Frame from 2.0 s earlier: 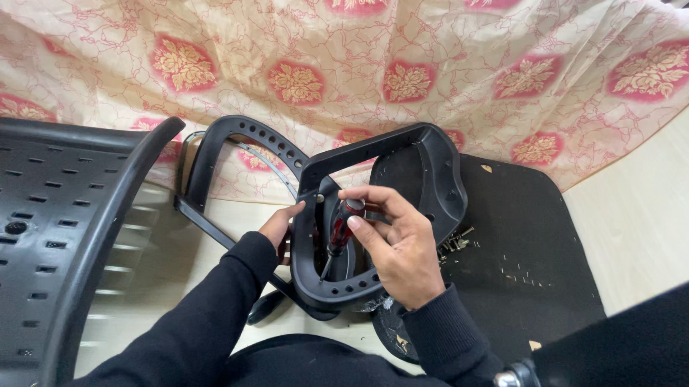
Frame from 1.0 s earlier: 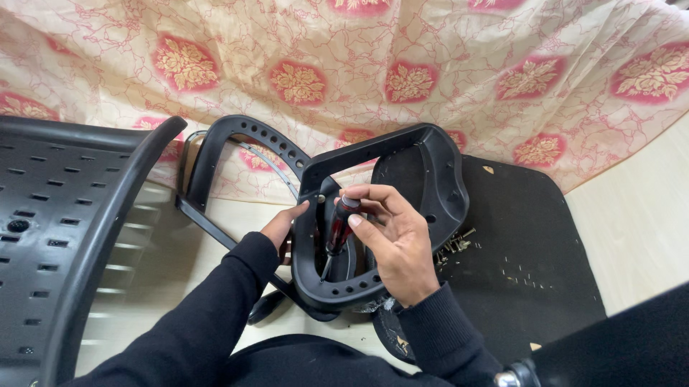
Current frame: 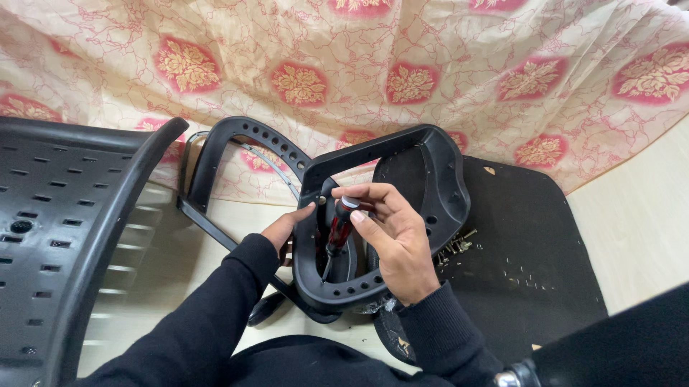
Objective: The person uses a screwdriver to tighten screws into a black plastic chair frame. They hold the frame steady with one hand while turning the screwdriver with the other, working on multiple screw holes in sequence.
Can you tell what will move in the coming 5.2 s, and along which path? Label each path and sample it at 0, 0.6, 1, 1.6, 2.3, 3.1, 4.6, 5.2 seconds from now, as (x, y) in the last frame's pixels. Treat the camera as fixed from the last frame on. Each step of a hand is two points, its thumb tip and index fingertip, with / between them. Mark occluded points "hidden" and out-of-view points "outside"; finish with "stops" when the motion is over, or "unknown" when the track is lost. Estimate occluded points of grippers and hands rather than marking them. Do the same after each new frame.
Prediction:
red and black screwdriver: (340, 227) (344, 221) (346, 233) (328, 272) (320, 248) (335, 243) (395, 199) (384, 203)
black plastic armrest frame: (377, 214) (378, 214) (378, 213) (376, 215) (368, 206) (370, 207) (365, 205) (364, 205)
left hand: (312, 203)/(323, 228) (313, 206)/(321, 225) (312, 206)/(320, 223) (310, 206)/(318, 227) (276, 216)/(303, 234) (291, 235)/(295, 252) (379, 268)/(355, 251) (377, 260)/(359, 252)
right hand: (355, 217)/(349, 194) (332, 238)/(340, 192) (327, 259)/(336, 243) (320, 314)/(340, 287) (304, 285)/(320, 256) (314, 273)/(325, 251) (385, 185)/(396, 166) (369, 194)/(383, 168)

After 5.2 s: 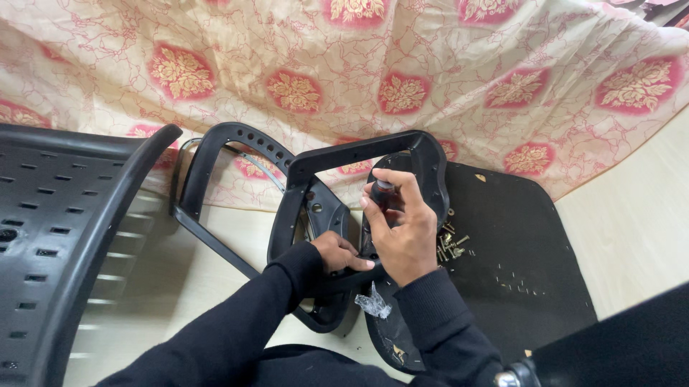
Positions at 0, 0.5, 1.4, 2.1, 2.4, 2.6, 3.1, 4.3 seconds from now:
red and black screwdriver: (376, 207) (375, 208) (375, 207) (367, 210) (367, 212) (365, 216) (370, 212) (377, 210)
right hand: (361, 198)/(374, 174) (362, 195)/(377, 171) (372, 191)/(375, 168) (364, 195)/(365, 182) (367, 191)/(365, 179) (351, 202)/(360, 189) (372, 191)/(371, 180) (377, 189)/(384, 184)

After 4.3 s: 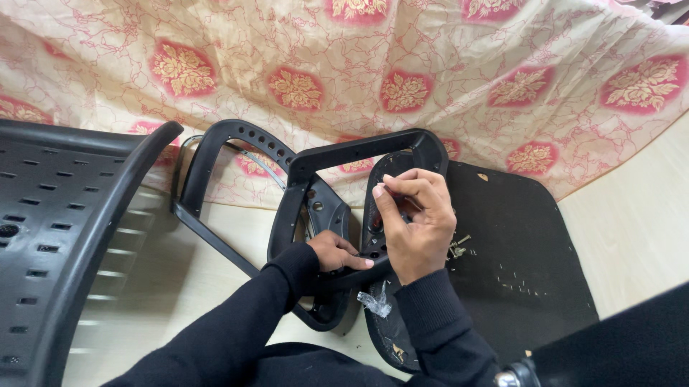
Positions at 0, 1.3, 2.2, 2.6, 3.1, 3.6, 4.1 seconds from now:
right hand: (377, 189)/(384, 185) (366, 194)/(370, 174) (366, 193)/(370, 180) (355, 198)/(365, 186) (372, 193)/(374, 177) (362, 196)/(372, 183) (351, 203)/(361, 185)

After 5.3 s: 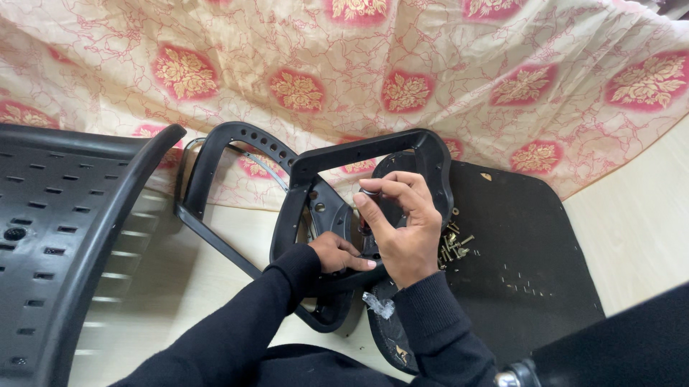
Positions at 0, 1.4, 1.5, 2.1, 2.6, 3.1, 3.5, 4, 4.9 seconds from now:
red and black screwdriver: (366, 212) (375, 213) (377, 213) (384, 209) (385, 209) (381, 212) stops
right hand: (360, 199)/(366, 183) (371, 200)/(382, 189) (374, 196)/(384, 186) (392, 192)/(395, 180) (385, 191)/(394, 182) (377, 196)/(387, 189) stops

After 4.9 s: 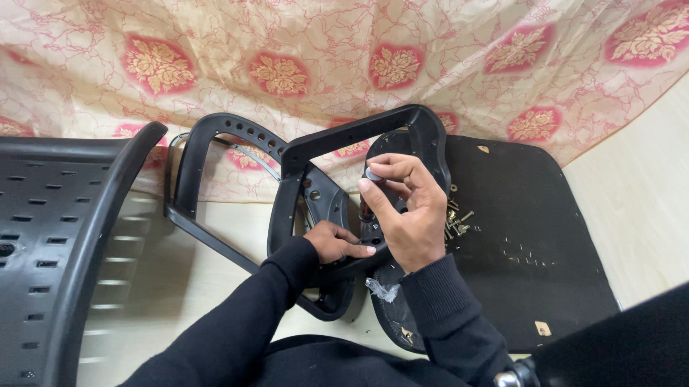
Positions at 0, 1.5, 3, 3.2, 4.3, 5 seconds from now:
red and black screwdriver: (368, 198) (377, 198) (370, 200) (370, 199) (357, 206) (362, 202)
right hand: (365, 185)/(376, 175) (374, 180)/(387, 171) (363, 187)/(375, 179) (370, 182)/(378, 171) (351, 194)/(354, 174) (356, 192)/(359, 173)

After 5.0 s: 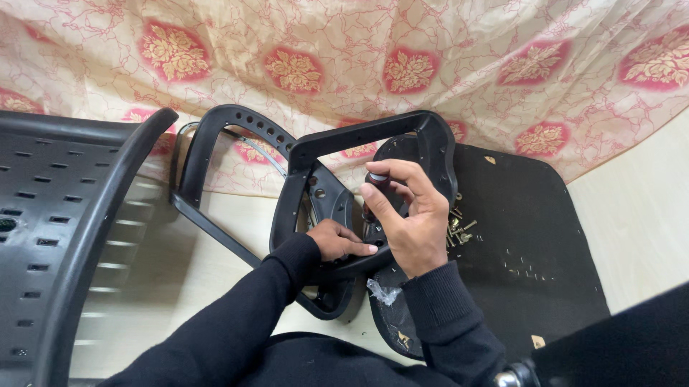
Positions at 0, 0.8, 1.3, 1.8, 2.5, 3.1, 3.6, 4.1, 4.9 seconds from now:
red and black screwdriver: (371, 200) (376, 197) (375, 198) (378, 194) (385, 193) (374, 195) (361, 202) (358, 203) (384, 192)
left hand: (372, 252)/(359, 250) (368, 247)/(360, 241) (363, 249)/(358, 244) (363, 248)/(356, 243) (367, 249)/(352, 247) (373, 266)/(352, 243) stops
right hand: (366, 190)/(371, 171) (370, 188)/(380, 169) (379, 188)/(376, 171) (379, 187)/(380, 166) (394, 177)/(396, 163) (378, 181)/(378, 168) (359, 190)/(360, 171) (356, 193)/(356, 175) (390, 177)/(392, 163)

